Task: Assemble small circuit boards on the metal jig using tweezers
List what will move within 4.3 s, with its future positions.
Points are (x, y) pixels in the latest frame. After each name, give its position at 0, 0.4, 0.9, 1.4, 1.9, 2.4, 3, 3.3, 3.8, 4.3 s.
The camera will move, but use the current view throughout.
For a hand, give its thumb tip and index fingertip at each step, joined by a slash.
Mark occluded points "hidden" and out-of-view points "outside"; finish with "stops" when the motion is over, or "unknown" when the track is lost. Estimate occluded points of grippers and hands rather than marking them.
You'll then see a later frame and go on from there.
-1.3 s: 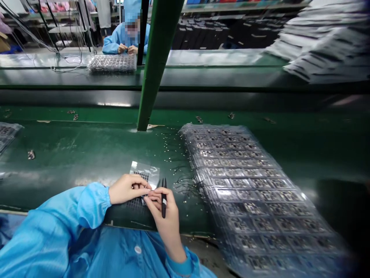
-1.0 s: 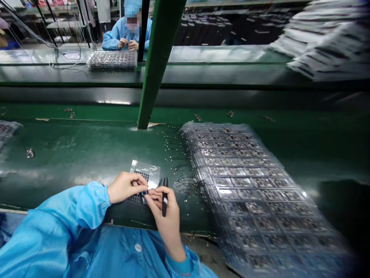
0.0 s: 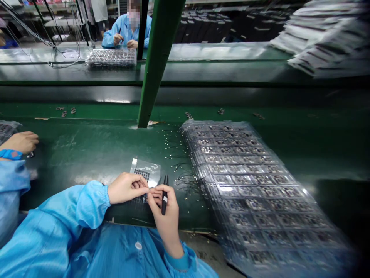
black tweezers: (165, 195) (180, 202) (179, 208) (173, 204) (175, 204) (181, 206) (172, 200) stops
small circuit board: (146, 196) (140, 191) (144, 199) (145, 204) stops
left hand: (148, 190)/(147, 189) (144, 185)/(143, 188) (146, 192)/(147, 195) (148, 196)/(149, 198) (148, 196)/(148, 198) (149, 196)/(148, 198) (148, 197)/(145, 198) stops
right hand: (150, 193)/(155, 190) (178, 195)/(168, 186) (168, 199)/(162, 194) (162, 199)/(164, 204) (160, 197)/(163, 205) (166, 197)/(168, 203) (159, 194)/(163, 201) stops

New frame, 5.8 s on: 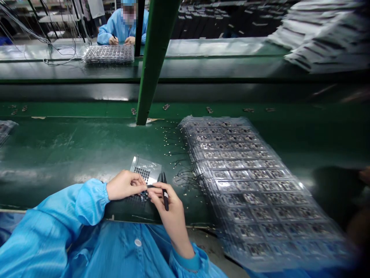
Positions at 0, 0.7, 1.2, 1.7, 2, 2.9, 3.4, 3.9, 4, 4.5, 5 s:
black tweezers: (165, 192) (166, 191) (164, 191) (169, 197) (165, 191) (166, 195) (166, 193) (172, 195) (171, 194) (162, 193) (163, 192)
small circuit board: (145, 194) (146, 194) (145, 195) (139, 181) (114, 121) (82, 103) stops
small circuit board: (166, 107) (166, 107) (166, 107) (166, 107) hidden hidden (131, 115) (155, 189) (154, 188) (143, 192) (143, 193)
left hand: (146, 188)/(145, 189) (145, 192)/(149, 183) (146, 193)/(150, 186) (140, 181)/(142, 177) (110, 121)/(111, 121) (137, 107)/(137, 108) (124, 120)/(124, 125) (148, 185)/(147, 186) (146, 183)/(147, 184) (145, 182)/(146, 182) (144, 184)/(144, 185)
right hand: (151, 191)/(152, 186) (151, 191)/(154, 187) (150, 191)/(153, 188) (162, 190)/(157, 182) (163, 188)/(158, 175) (159, 188)/(153, 182) (158, 188)/(157, 177) (154, 188)/(162, 188) (153, 188)/(161, 189) (145, 189)/(153, 190) (149, 188)/(155, 189)

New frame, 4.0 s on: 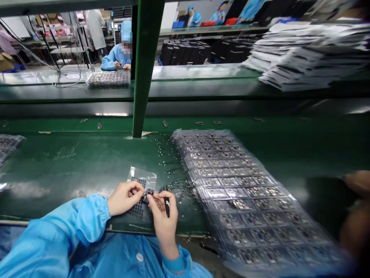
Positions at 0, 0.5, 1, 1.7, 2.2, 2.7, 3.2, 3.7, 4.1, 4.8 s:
black tweezers: (166, 202) (158, 202) (159, 200) (159, 200) (169, 211) (168, 204) (167, 210) (166, 210) (171, 208) (165, 205)
small circuit board: (148, 194) (138, 198) (139, 199) (137, 198) (133, 194) (138, 206) stops
left hand: (143, 192)/(144, 193) (142, 191)/(143, 191) (141, 193)/(142, 194) (140, 191)/(140, 195) (140, 193)/(139, 197) (142, 202)/(140, 205) stops
right hand: (149, 197)/(157, 197) (142, 198)/(149, 199) (145, 197)/(151, 198) (148, 196)/(151, 197) (162, 204)/(158, 199) (158, 199)/(157, 202) (155, 203)/(158, 211) (154, 203)/(157, 211) (161, 201)/(163, 208) (153, 199)/(156, 206)

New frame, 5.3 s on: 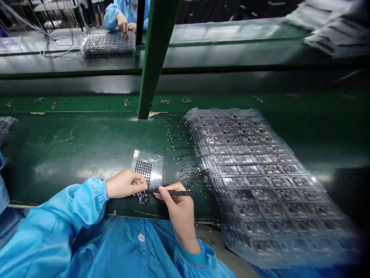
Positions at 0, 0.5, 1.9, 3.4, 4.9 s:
black tweezers: (172, 192) (172, 193) (173, 193) (169, 194) (164, 189)
left hand: (147, 187)/(144, 191) (148, 188)/(144, 190) (148, 188)/(144, 190) (147, 187)/(146, 189) (148, 188)/(152, 189)
right hand: (159, 186)/(162, 193) (159, 186)/(162, 192) (160, 186)/(163, 192) (160, 187)/(156, 181) (150, 190)/(154, 185)

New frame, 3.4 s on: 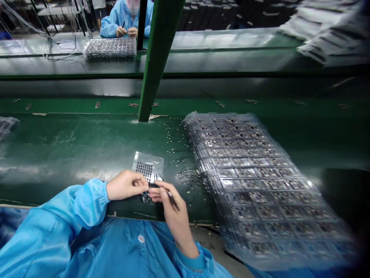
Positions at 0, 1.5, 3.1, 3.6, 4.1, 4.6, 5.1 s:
black tweezers: (169, 195) (164, 191) hidden hidden (164, 194) (160, 192) (161, 190)
small circuit board: (146, 195) (141, 199) (63, 103) stops
small circuit board: (134, 105) (134, 105) (107, 101) (119, 133) (140, 193) stops
left hand: (147, 188)/(146, 190) (148, 190)/(152, 190) (105, 99)/(106, 103) (149, 204)/(148, 197) (143, 180)/(143, 179) (144, 185)/(145, 184) (143, 185)/(143, 185)
right hand: (161, 189)/(157, 183) (150, 191)/(154, 187) unknown

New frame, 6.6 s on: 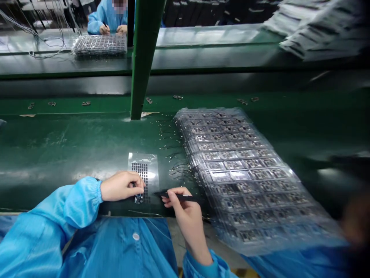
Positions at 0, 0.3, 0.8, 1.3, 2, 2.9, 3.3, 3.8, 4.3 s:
black tweezers: (176, 198) (173, 199) (173, 199) (182, 200) (172, 194) (171, 194) (171, 195) (169, 191) (162, 190)
small circuit board: (139, 197) (143, 204) (144, 204) (143, 203) (142, 197) (143, 197) (143, 197) (142, 193) (141, 193)
left hand: (145, 191)/(140, 196) (147, 199)/(145, 202) (147, 197)/(144, 201) (148, 196)/(146, 199) (147, 188)/(143, 191) (148, 190)/(143, 191) (146, 189)/(144, 192) (145, 185)/(142, 188) (145, 186)/(144, 190)
right hand: (168, 190)/(167, 195) (161, 194)/(165, 199) (160, 193)/(163, 201) (167, 193)/(169, 199) (159, 188)/(161, 194) (159, 188)/(160, 194) (159, 188)/(162, 194) (163, 185)/(155, 181) (146, 188)/(151, 186)

